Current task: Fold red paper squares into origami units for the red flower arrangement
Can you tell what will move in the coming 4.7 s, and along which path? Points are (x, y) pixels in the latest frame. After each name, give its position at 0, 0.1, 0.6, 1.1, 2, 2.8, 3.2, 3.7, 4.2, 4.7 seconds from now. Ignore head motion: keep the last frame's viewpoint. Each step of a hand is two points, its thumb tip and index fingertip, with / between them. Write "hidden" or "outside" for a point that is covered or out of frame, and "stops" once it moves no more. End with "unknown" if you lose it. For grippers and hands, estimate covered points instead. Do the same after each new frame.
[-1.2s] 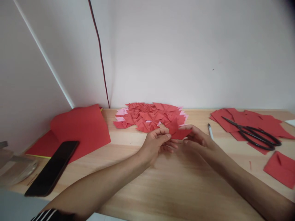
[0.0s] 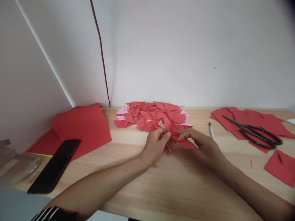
left hand: (174, 133)/(172, 137) (173, 132)/(171, 139) (175, 136)/(177, 143) (176, 137)/(177, 141) (178, 140)/(177, 142) (178, 141)/(177, 143) (178, 138)/(177, 137) (181, 141)/(181, 135) (181, 140)/(181, 137) (179, 140)/(179, 135)
right hand: (180, 147)/(181, 143) (182, 145)/(181, 142) (186, 137)/(185, 138) (187, 136)/(186, 137) (182, 138)/(180, 138) (183, 135)/(183, 143) (185, 140)/(181, 143) (184, 141)/(180, 142) (188, 133)/(189, 138) (184, 136)/(184, 141)

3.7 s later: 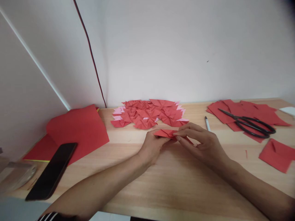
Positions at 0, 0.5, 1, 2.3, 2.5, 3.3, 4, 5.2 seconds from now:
folded red origami paper: (171, 134) (176, 134) (173, 136) (175, 132) (175, 132) (175, 137) (174, 145) (179, 136)
left hand: (177, 138)/(176, 132) (177, 137)/(177, 133) (175, 136)/(175, 131) (166, 133)/(172, 128) (166, 131)/(172, 130) (172, 136)/(166, 133) (176, 141)/(174, 144) (166, 138)/(170, 131)
right hand: (180, 137)/(176, 138) (184, 128)/(185, 134) (180, 132)/(180, 137) (182, 130)/(183, 133) (181, 130)/(183, 133) (179, 130)/(178, 135) (176, 143)/(180, 148) (185, 131)/(194, 141)

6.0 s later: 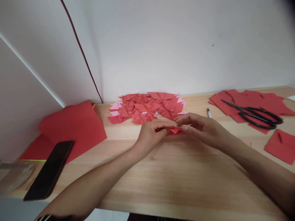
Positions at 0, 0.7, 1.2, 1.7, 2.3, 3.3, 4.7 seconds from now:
folded red origami paper: (176, 130) (174, 135) (177, 130) (175, 134) (176, 136) (175, 134) (176, 131)
left hand: (167, 131)/(178, 127) (175, 130)/(176, 130) (176, 127)/(180, 134) (173, 132)/(176, 137) (172, 134)/(175, 134) (170, 135)/(173, 133) (167, 130)/(171, 129)
right hand: (180, 127)/(177, 126) (178, 131)/(176, 128) (180, 129)/(182, 132) (179, 132)/(182, 136) (179, 133)/(182, 137) (181, 131)/(184, 136) (182, 130)/(178, 132)

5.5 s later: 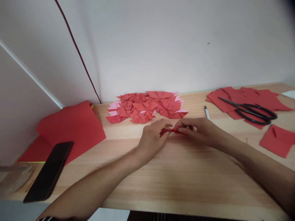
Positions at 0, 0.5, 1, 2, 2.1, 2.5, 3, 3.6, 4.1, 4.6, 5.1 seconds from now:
folded red origami paper: (174, 130) (174, 131) (174, 131) (177, 140) (177, 140) (177, 138) (174, 126) (173, 126) (172, 123) (172, 124) (174, 123)
left hand: (167, 132)/(173, 127) (172, 133)/(176, 133) (168, 132)/(174, 133) (175, 136)/(173, 138) (175, 135)/(174, 138) (177, 133)/(173, 137) (177, 129)/(178, 130) (170, 125)/(171, 132) (177, 129)/(177, 130) (177, 131)/(176, 133) (176, 133)/(173, 122)
right hand: (177, 129)/(176, 132) (177, 130)/(177, 136) (177, 128)/(180, 136) (178, 136)/(185, 142) (179, 137)/(189, 142) (178, 136)/(189, 141) (179, 124)/(187, 132) (181, 130)/(175, 127) (175, 127)/(175, 125) (174, 129)/(177, 130) (176, 126)/(181, 131)

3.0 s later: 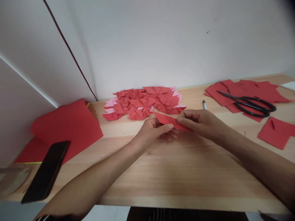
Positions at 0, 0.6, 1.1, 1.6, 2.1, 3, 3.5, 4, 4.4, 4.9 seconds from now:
left hand: (175, 125)/(175, 126) (167, 121)/(169, 127) (174, 124)/(174, 126) (174, 126)/(174, 129) (174, 128)/(171, 118) (176, 127)/(169, 120) (171, 123)/(170, 120) (171, 121)/(166, 121) (170, 120)/(165, 121) (168, 119)/(165, 119)
right hand: (177, 119)/(184, 127) (178, 126)/(172, 123) (173, 123)/(172, 120) (172, 124)/(175, 125) (174, 122)/(178, 126) (172, 130)/(174, 131) (172, 129)/(177, 130) (170, 125)/(175, 130) (167, 128)/(170, 132) (166, 128)/(169, 133)

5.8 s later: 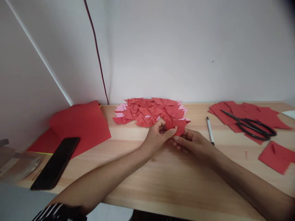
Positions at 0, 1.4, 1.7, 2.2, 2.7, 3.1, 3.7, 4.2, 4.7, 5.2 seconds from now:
folded red origami paper: (175, 128) (171, 126) (172, 127) (173, 129) (175, 128) (176, 128) (174, 128) (176, 129) (183, 129) (182, 131)
left hand: (179, 130)/(173, 129) (176, 129)/(174, 134) (177, 130)/(174, 130) (177, 131)/(173, 128) (176, 134)/(171, 127) (178, 135)/(172, 126) (178, 136)/(172, 127) (177, 137)/(170, 126) (180, 133)/(175, 130) (183, 140)/(177, 142)
right hand: (172, 140)/(174, 140) (173, 134)/(174, 139) (177, 132)/(176, 132) (182, 135)/(177, 135) (176, 134)/(175, 134) (177, 133)/(178, 134) (176, 134)/(176, 134) (176, 133)/(178, 134) (178, 132)/(183, 137) (178, 132)/(181, 140)

